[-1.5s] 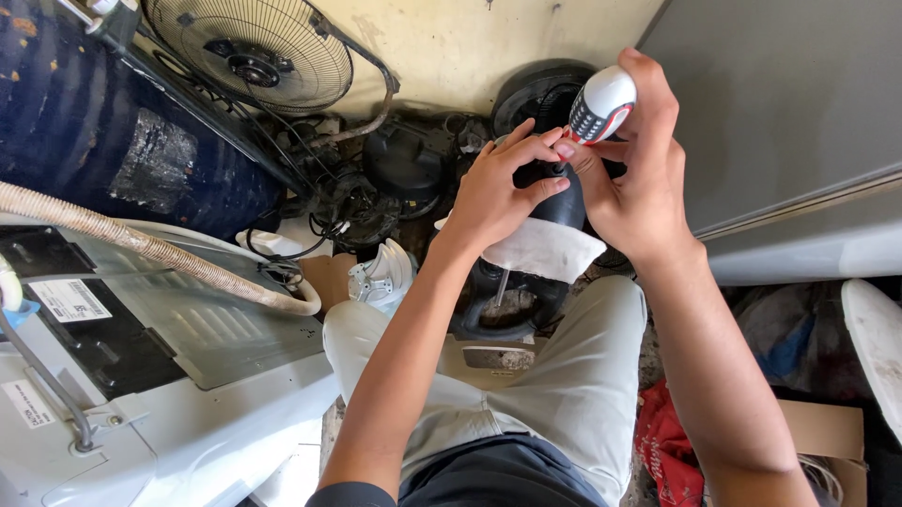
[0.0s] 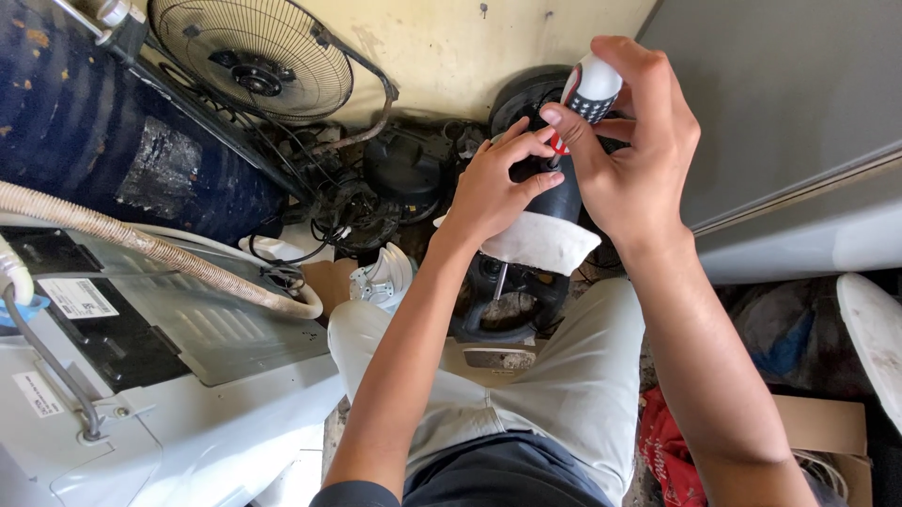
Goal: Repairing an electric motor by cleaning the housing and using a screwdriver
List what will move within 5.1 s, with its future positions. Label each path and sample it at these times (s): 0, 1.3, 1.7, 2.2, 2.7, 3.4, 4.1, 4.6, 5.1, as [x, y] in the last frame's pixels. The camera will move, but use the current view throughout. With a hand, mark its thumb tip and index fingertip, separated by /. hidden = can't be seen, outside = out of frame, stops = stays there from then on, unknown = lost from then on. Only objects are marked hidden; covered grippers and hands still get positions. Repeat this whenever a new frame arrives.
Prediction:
screwdriver with red, white and black handle: [579, 110] [569, 114] [583, 116] [572, 116] [561, 121] [562, 116] [579, 124] [578, 115] [568, 120]
right hand: [548, 97]/[595, 51] [553, 76]/[567, 44] [564, 67]/[595, 51] [582, 62]/[578, 72] [556, 79]/[557, 85] [569, 88]/[574, 49] [566, 83]/[606, 62] [565, 80]/[608, 58] [562, 89]/[579, 56]

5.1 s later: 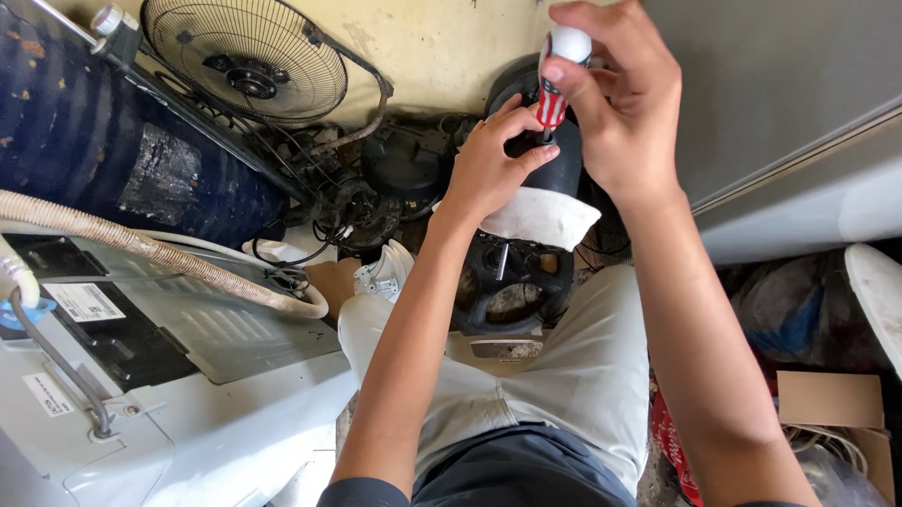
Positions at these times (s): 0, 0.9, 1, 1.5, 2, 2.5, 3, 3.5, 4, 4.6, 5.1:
screwdriver with red, white and black handle: [557, 89] [561, 75] [549, 85] [555, 81] [559, 79] [566, 84] [559, 92] [554, 91] [547, 96] [556, 85] [623, 73]
left hand: [554, 151]/[550, 136] [530, 153]/[537, 115] [528, 153]/[535, 123] [542, 153]/[548, 120] [544, 148]/[546, 118] [549, 150]/[540, 137] [549, 149]/[538, 139] [550, 150]/[541, 138] [551, 153]/[543, 140] [553, 153]/[545, 137] [555, 150]/[554, 137]
right hand: [549, 57]/[564, 21] [521, 65]/[561, 31] [537, 81]/[548, 21] [518, 77]/[560, 12] [518, 79]/[562, 14] [542, 78]/[568, 32] [540, 73]/[558, 28] [534, 82]/[562, 29] [546, 80]/[560, 35] [551, 62]/[574, 8] [689, 11]/[720, 6]

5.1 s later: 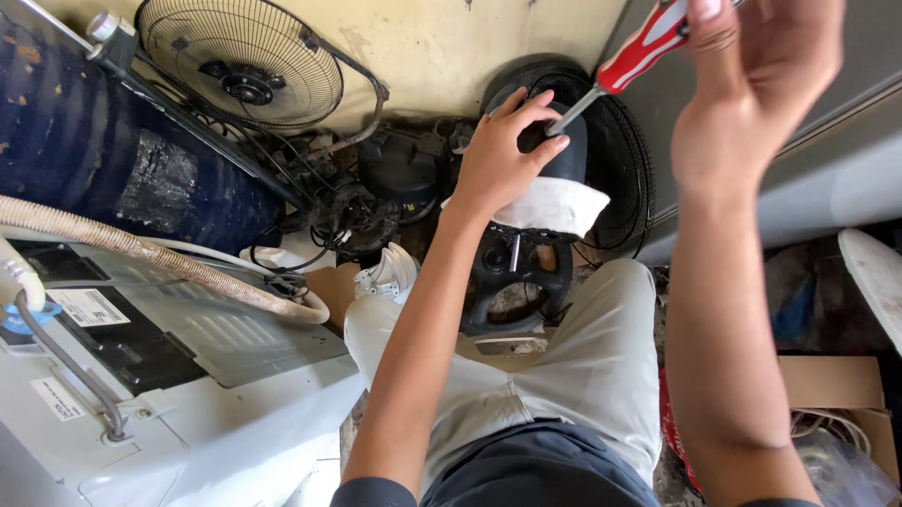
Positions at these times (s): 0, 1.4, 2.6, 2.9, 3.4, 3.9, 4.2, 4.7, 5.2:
screwdriver with red, white and black handle: [641, 49] [602, 161] [597, 224] [595, 230] [580, 257] [578, 251] [575, 254] [577, 247] [607, 221]
left hand: [564, 138]/[562, 126] [519, 170]/[492, 119] [484, 212]/[466, 172] [487, 218]/[474, 179] [497, 229]/[490, 213] [498, 231]/[489, 215] [492, 233]/[486, 221] [490, 231]/[485, 219] [506, 239]/[494, 202]
right hand: outside [563, 146]/[590, 129] [577, 146]/[579, 130] [582, 149]/[583, 136] [546, 252]/[560, 243] [543, 239]/[555, 242] [538, 245]/[554, 253] [541, 239]/[553, 238] [602, 187]/[607, 157]

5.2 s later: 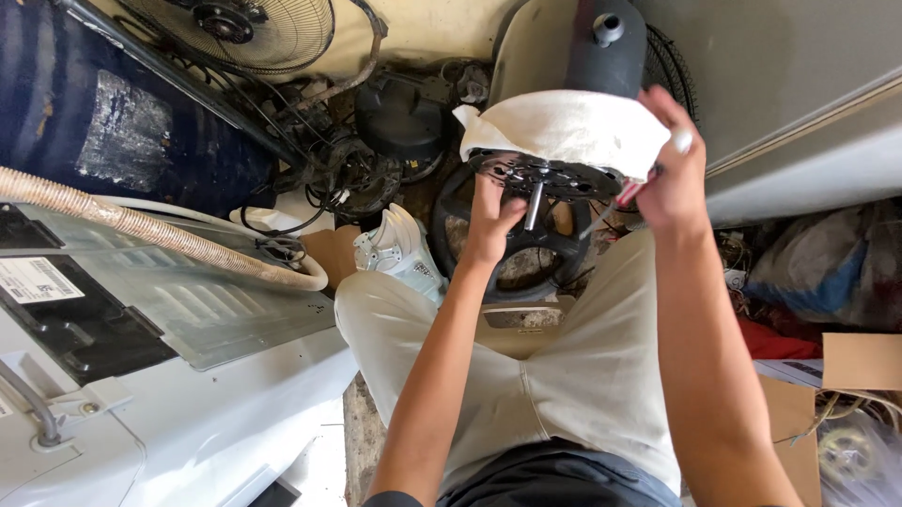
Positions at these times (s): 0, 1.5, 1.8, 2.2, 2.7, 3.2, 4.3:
screwdriver with red, white and black handle: [648, 176] [712, 169] [703, 163] [764, 83] [720, 103] [702, 105] [671, 87]
white cloth: [564, 130] [564, 130] [562, 131] [625, 7] [631, 30] [649, 42] [611, 38]
left hand: [523, 199]/[508, 153] [432, 187]/[408, 161] [481, 146]/[482, 123] outside [553, 24]/outside [620, 50]/[634, 8] [568, 25]/outside
right hand: [647, 133]/[654, 94] [743, 121]/[755, 116] [625, 165]/[640, 146] [717, 8]/outside [699, 30]/[713, 16] [673, 28]/[684, 23] [644, 58]/[639, 62]

